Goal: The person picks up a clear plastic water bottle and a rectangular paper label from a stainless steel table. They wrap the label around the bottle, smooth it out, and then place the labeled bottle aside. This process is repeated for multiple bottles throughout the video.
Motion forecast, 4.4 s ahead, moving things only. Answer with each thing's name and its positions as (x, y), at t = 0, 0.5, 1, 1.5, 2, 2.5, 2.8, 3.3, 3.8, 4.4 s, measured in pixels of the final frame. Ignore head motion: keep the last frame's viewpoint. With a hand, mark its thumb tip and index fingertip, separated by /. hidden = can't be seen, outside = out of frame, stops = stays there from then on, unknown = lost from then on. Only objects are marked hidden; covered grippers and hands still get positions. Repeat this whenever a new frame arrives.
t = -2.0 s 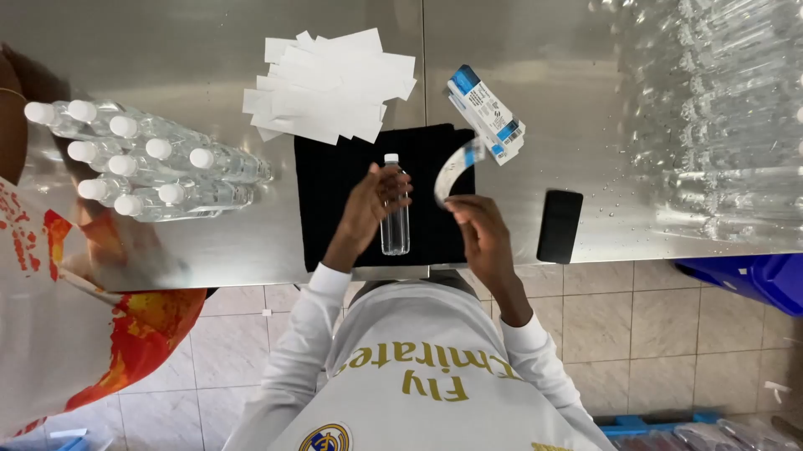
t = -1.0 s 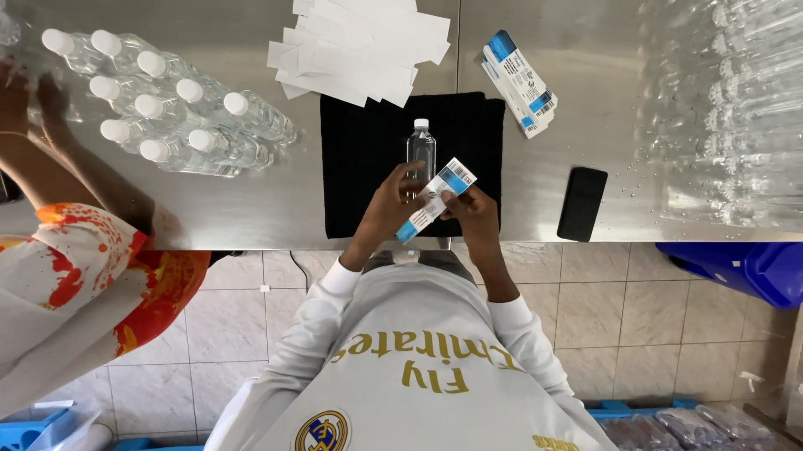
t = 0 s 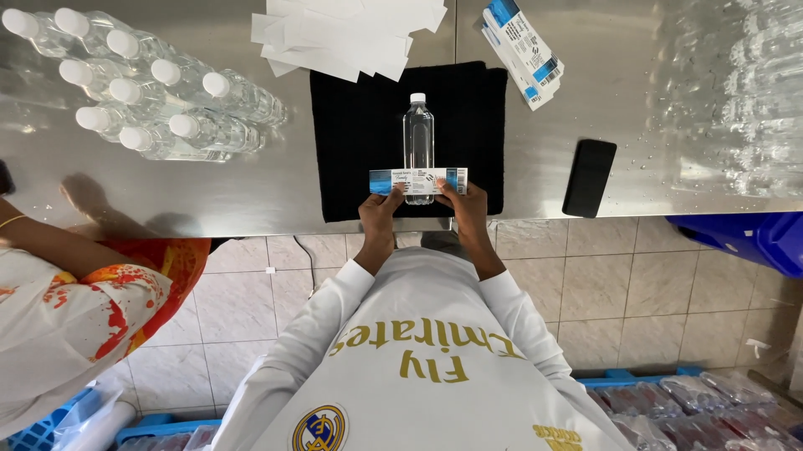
clear plastic water bottle: (418, 148) (418, 148) (420, 146) (418, 153) (412, 170) (409, 178) (459, 174) (417, 196) (256, 190) (209, 163)
blue and white label: (418, 182) (417, 182) (415, 179) (443, 187) (444, 181) (438, 201) (428, 176) (402, 195) hidden hidden
left hand: (401, 184)/(398, 195) (401, 183)/(395, 195) (408, 182)/(401, 185) (399, 175)/(380, 147) (432, 145)/(397, 139) (452, 169)/(411, 145) (479, 198)/(435, 135) (419, 209)/(405, 166) (299, 172)/(259, 175) (246, 161)/(192, 201)
right hand: (436, 180)/(441, 179) (434, 180)/(439, 178) (423, 180)/(448, 172) (437, 202)/(467, 160) (430, 209)/(447, 173) (422, 216)/(446, 167) (453, 164)/(465, 146) (396, 216)/(414, 170) (385, 203)/(379, 172) outside

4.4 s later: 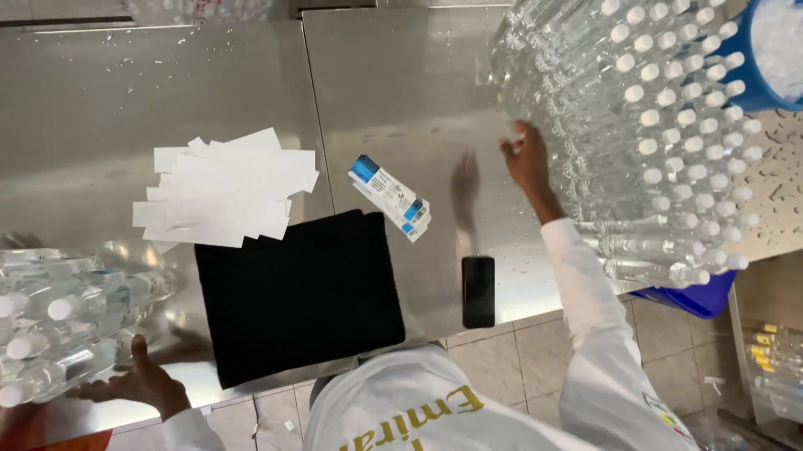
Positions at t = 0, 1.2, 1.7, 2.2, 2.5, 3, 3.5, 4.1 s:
clear plastic water bottle: hidden (353, 317) (240, 320) (179, 321) (250, 318) (258, 322) (227, 365) (227, 365)
blue and white label: hidden hidden hidden hidden (382, 188) (381, 196) (313, 305) (302, 335)
left hand: (133, 333)/(64, 394) (283, 320)/(257, 305) (211, 344)/(194, 328) (240, 300)/(190, 272) (297, 301)/(245, 269) (311, 303)/(270, 281) (269, 291)/(273, 280) (302, 326)/(304, 316)
right hand: (502, 140)/(515, 122) (374, 248)/(391, 257) (279, 286)/(302, 270) (292, 327)/(318, 280) (379, 255)/(383, 228) (403, 236)/(399, 228) (354, 309)/(354, 293) (303, 338)/(307, 320)

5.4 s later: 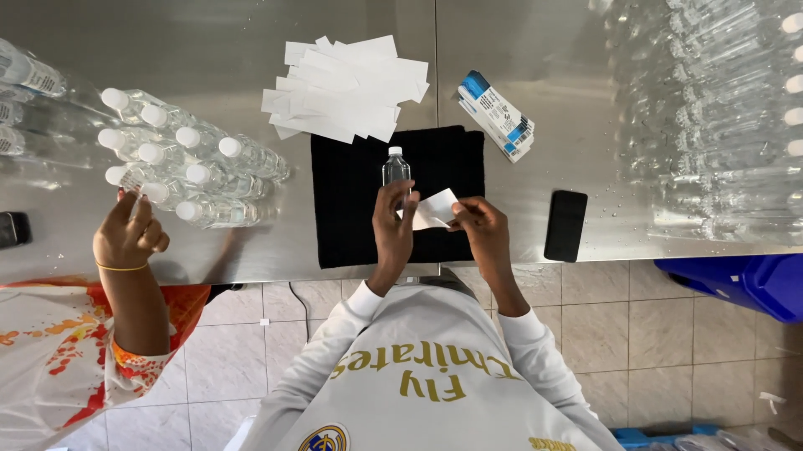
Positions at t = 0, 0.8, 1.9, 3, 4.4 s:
blue and white label: (433, 210) (423, 217) (398, 196) (400, 216) (396, 223)
left hand: (413, 193)/(413, 182) (413, 196)/(431, 196) (395, 191)/(400, 188) (397, 246)/(402, 246) (385, 222)/(382, 228)
right hand: (455, 205)/(453, 205) (431, 214)/(432, 211) (422, 245)/(411, 239) (422, 216)/(424, 212) (415, 224)/(421, 224)

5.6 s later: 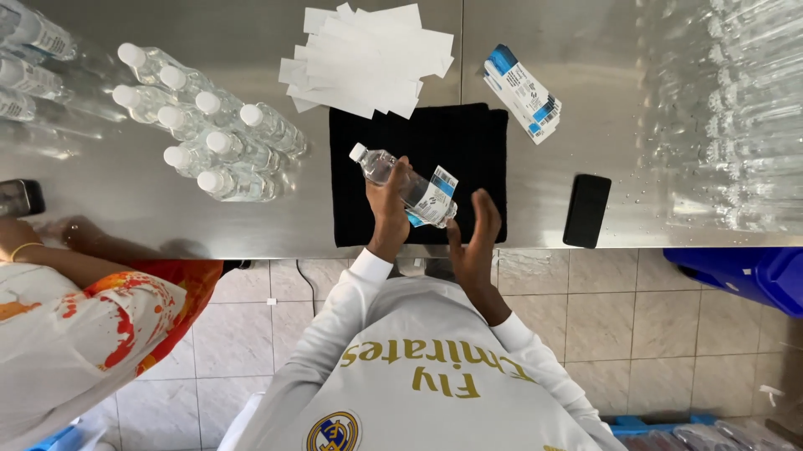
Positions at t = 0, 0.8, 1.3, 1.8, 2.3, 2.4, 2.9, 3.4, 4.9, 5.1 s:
clear plastic water bottle: (404, 184) (442, 192) (412, 212) (303, 198) (264, 189) stops
blue and white label: (433, 199) (414, 200) (397, 217) hidden hidden hidden hidden hidden hidden hidden
clear plastic water bottle: hidden hidden hidden hidden hidden hidden hidden outside (372, 182) (343, 174)
blue and white label: hidden hidden hidden (513, 89) (517, 84) (524, 82) (525, 115) (458, 189) (315, 235) (318, 229)
left hand: (409, 159)/(394, 159) (451, 206)/(418, 161) (413, 234)/(399, 192) (332, 193)/(295, 192) (291, 190)/(253, 211) (291, 189)/(259, 213) (479, 133)/(468, 133) (417, 207)/(398, 207) (309, 227)/(309, 219) (312, 219)/(311, 208)
right hand: (449, 223)/(477, 193) (424, 206)/(450, 175) (396, 236)/(407, 193) (353, 205)/(348, 168) (534, 127)/(530, 108) (538, 127)/(532, 115) (540, 143)/(530, 134) outside (389, 184)/(407, 174) (332, 186)/(372, 151)

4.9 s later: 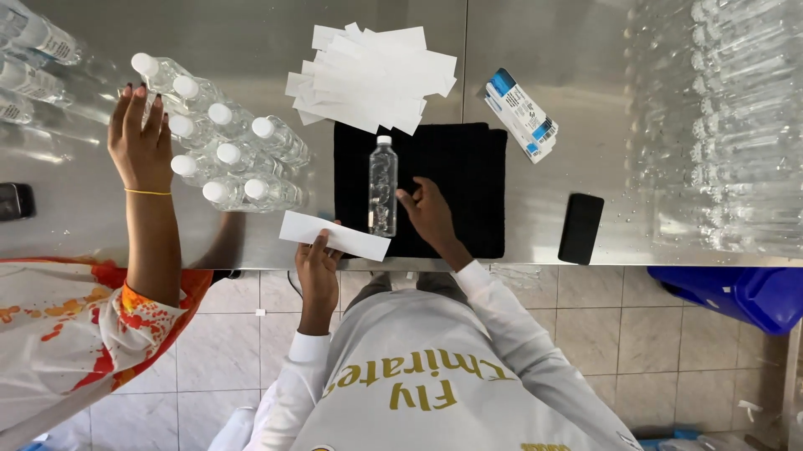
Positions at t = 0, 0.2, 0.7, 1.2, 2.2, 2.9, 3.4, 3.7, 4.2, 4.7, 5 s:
clear plastic water bottle: (383, 188) (355, 178) (435, 183) (445, 189) stops
blue and white label: (335, 236) (339, 230) (398, 221) (446, 211) (471, 218) (455, 197) (472, 205) (483, 220) (519, 164) (489, 159) (457, 183)
left hand: (322, 229)/(321, 222) (326, 221)/(323, 211) (380, 216)/(391, 218) (435, 210)/(432, 211) (459, 215)/(458, 208) (441, 185)/(428, 165) (438, 206)/(437, 193) (464, 214)/(467, 196) (355, 112)/(367, 106) (423, 158)/(447, 167) (424, 183)/(421, 175)
right hand: (399, 190)/(416, 181) (344, 190)/(383, 157) (422, 201)/(449, 171) (436, 229)/(444, 196) (472, 208)/(465, 210) (500, 212)/(500, 197) (488, 203)/(489, 189) (472, 212)/(475, 200) (555, 193)/(561, 183) (489, 212)/(469, 207) (482, 229)/(463, 235)

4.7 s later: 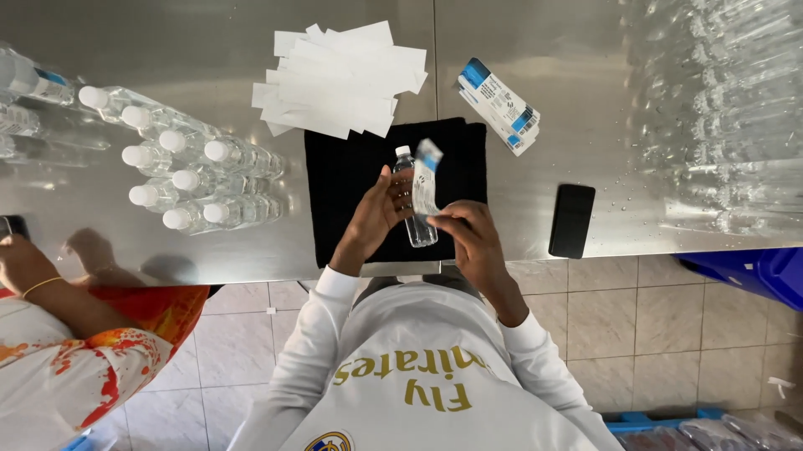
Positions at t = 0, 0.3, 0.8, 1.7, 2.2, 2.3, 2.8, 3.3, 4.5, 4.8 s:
clear plastic water bottle: (414, 198) (414, 198) (414, 198) (414, 198) (414, 198) (414, 198) (414, 198) (408, 194) (391, 226) (421, 217)
blue and white label: (425, 179) (408, 199) (410, 207) (419, 223) (418, 225) (418, 224) (417, 225) (412, 222) (425, 245) (396, 227)
left hand: (384, 167)/(414, 173) (388, 193)/(387, 183) (400, 200)/(392, 182) (399, 227)/(399, 230) (402, 228)/(398, 231) (401, 227)/(398, 231) (404, 227)/(399, 229) (407, 224)/(398, 222) (411, 200)/(385, 189) (463, 223)/(422, 177)
right hand: (451, 221)/(429, 219) (448, 237)/(429, 245) (438, 260)/(429, 252) (441, 218)/(450, 210) (436, 217)/(443, 214) (435, 217)/(444, 213) (432, 218)/(440, 214) (421, 225)/(445, 207) (423, 245)/(430, 205) (420, 238)/(449, 196)

